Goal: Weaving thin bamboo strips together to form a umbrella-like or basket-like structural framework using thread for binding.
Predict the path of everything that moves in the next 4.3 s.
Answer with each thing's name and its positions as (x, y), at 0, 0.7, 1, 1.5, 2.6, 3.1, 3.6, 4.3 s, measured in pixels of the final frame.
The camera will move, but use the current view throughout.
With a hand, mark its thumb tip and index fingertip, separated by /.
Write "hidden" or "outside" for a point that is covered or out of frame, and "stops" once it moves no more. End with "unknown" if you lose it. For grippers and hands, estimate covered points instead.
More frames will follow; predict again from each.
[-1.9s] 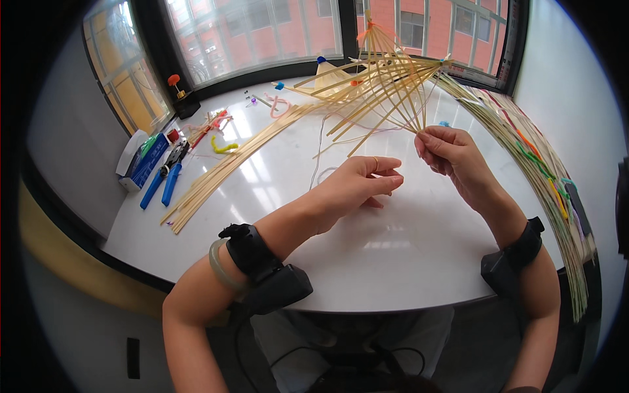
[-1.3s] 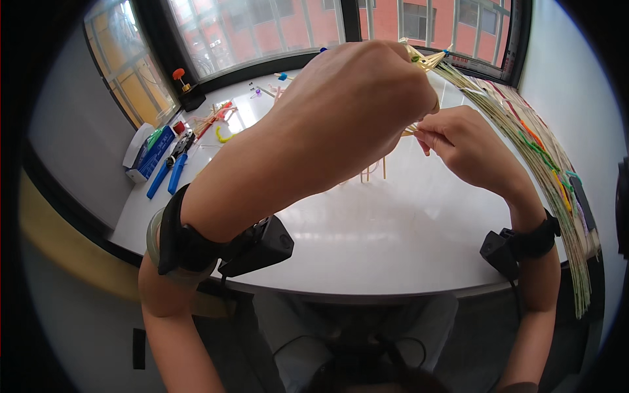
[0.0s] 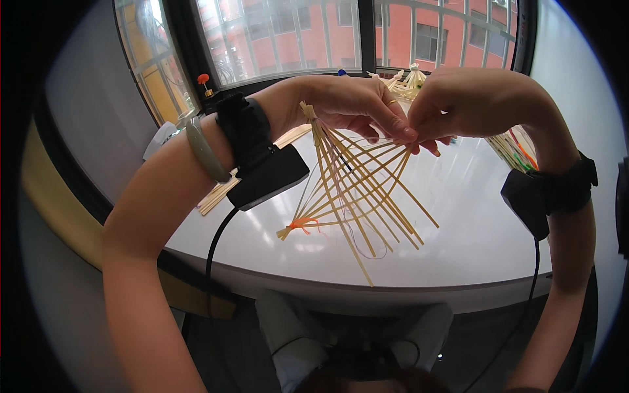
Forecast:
woven bamboo strip frame with orange tie: (352, 185) (365, 203) (382, 200) (376, 165) (395, 200) (403, 208) (393, 224) (399, 227)
thin pink binding thread: (359, 231) (375, 246) (395, 242) (389, 204) (460, 125) (458, 131) (452, 145) (400, 185)
left hand: (411, 136)/(405, 143) (409, 172)/(402, 171) (403, 160)/(399, 159) (389, 118)/(385, 119) (403, 141)/(408, 140) (418, 149)/(422, 152) (431, 174)/(433, 182) (423, 184)/(421, 186)
right hand: (417, 131)/(428, 142) (411, 169)/(419, 175) (423, 103)/(420, 111) (383, 190)/(392, 184) (487, 120)/(482, 117) (478, 120)/(475, 123) (455, 130)/(456, 131) (394, 154)/(404, 150)

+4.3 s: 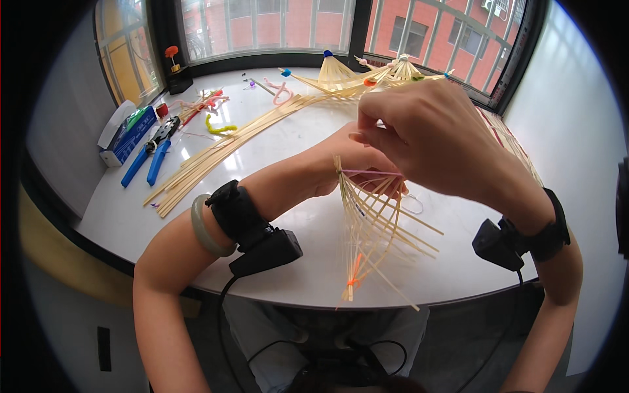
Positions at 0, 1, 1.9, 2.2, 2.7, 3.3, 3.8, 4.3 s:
woven bamboo strip frame with orange tie: (374, 221) (373, 201) (368, 204) (358, 213) (353, 232) (362, 224) (359, 222) (364, 216)
thin pink binding thread: (378, 172) (447, 163) (433, 193) (424, 191) (410, 195) (413, 186) stops
left hand: (406, 173)/(403, 176) (404, 121)/(411, 131) (410, 144)/(412, 144) (407, 161)/(405, 163) (405, 193)/(399, 192) (395, 161)/(407, 180) (392, 179)/(404, 188) (400, 169)/(402, 175)
right hand: (374, 134)/(387, 130) (466, 189)/(460, 188) (430, 150)/(413, 117) (420, 164)/(410, 145) (412, 185)/(411, 178) (417, 170)/(414, 166) (416, 170)/(414, 165) (414, 160)/(410, 147)

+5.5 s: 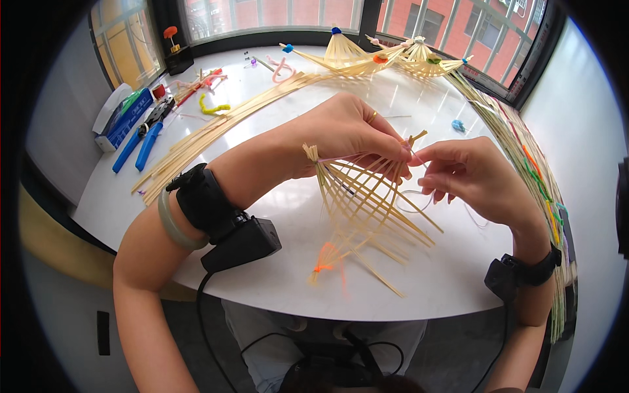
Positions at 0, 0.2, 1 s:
woven bamboo strip frame with orange tie: (360, 201) (354, 212) (372, 63)
thin pink binding thread: (423, 182) (419, 167) (417, 172)
left hand: (407, 152)/(403, 158) (410, 166)/(403, 174) (407, 121)/(405, 110)
right hand: (428, 175)/(416, 158) (422, 169)/(420, 150) (432, 110)/(413, 127)

